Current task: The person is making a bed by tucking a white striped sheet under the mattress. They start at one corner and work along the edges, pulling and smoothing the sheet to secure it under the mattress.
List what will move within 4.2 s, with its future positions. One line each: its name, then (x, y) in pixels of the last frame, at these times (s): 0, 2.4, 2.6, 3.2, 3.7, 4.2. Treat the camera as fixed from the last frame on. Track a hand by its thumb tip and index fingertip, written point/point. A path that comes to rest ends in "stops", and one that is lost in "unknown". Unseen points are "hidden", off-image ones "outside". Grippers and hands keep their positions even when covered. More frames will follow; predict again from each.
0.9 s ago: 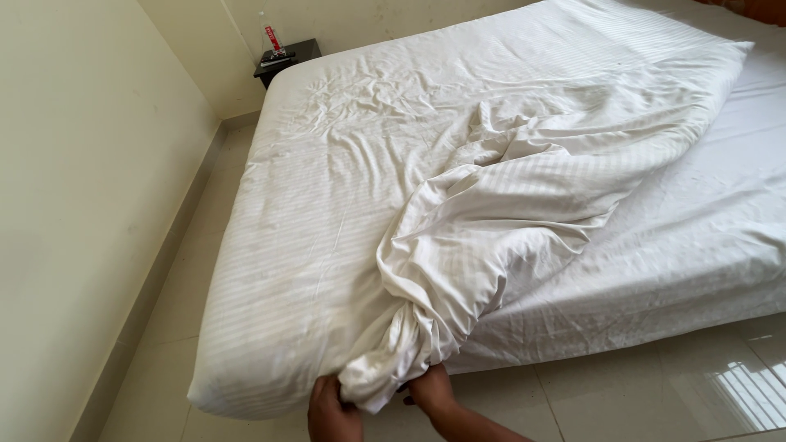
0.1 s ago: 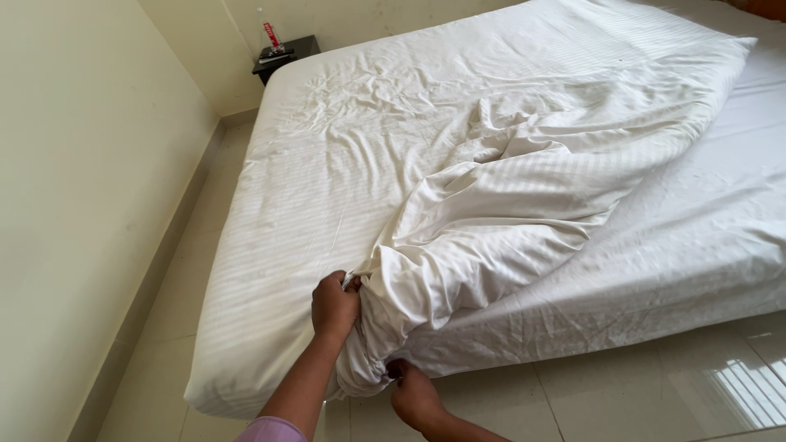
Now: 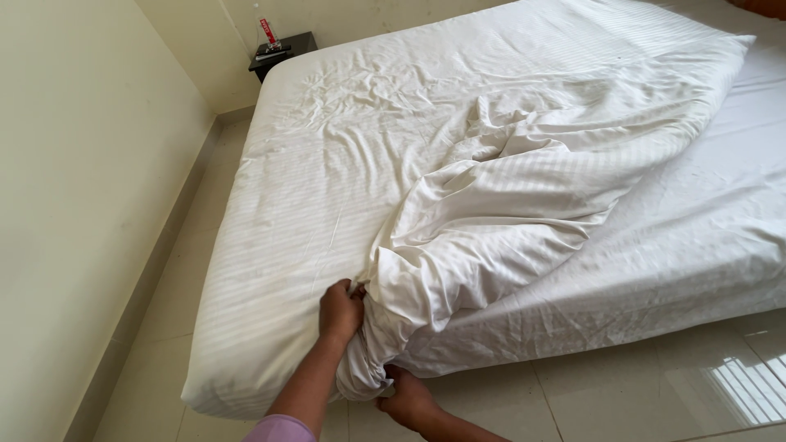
white striped bed sheet: (452, 196) (467, 190) (470, 187) (467, 189) (455, 190) (414, 179)
left hand: (360, 286)/(357, 290) (275, 405)/(266, 385) (257, 353)/(250, 334) (294, 249)/(284, 223) (323, 293)/(326, 258) (322, 294)/(318, 262)
right hand: (380, 399)/(384, 368) (408, 313)/(417, 296) (403, 314)/(416, 292) (424, 296)/(456, 264) (505, 285)/(525, 233) (486, 182)/(479, 156)

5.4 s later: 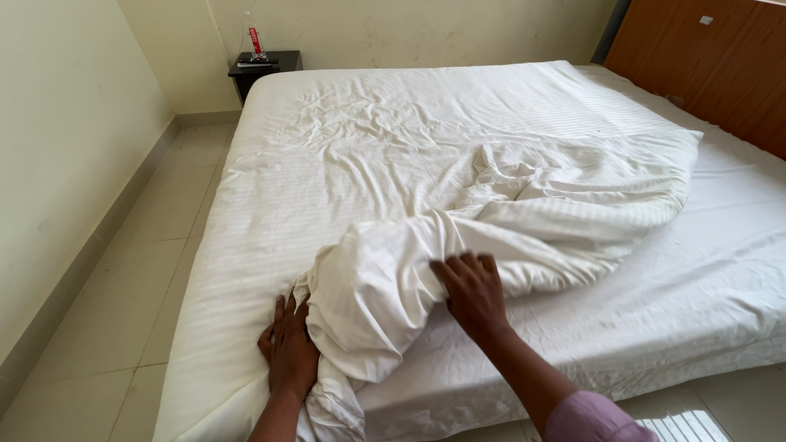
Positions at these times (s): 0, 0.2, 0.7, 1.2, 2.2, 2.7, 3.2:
white striped bed sheet: (430, 227) (418, 205) (436, 214) (441, 211) (445, 211) (446, 207) (466, 207)
left hand: (304, 330)/(304, 295) (302, 352)/(299, 313) (337, 334)/(337, 289) (336, 334)/(332, 302) unknown
right hand: (452, 282)/(431, 262) (406, 245)/(393, 231) (388, 282)/(384, 260) (563, 238)/(617, 230) (574, 263)/(612, 254) (574, 258)/(624, 246) (601, 208)/(622, 187)

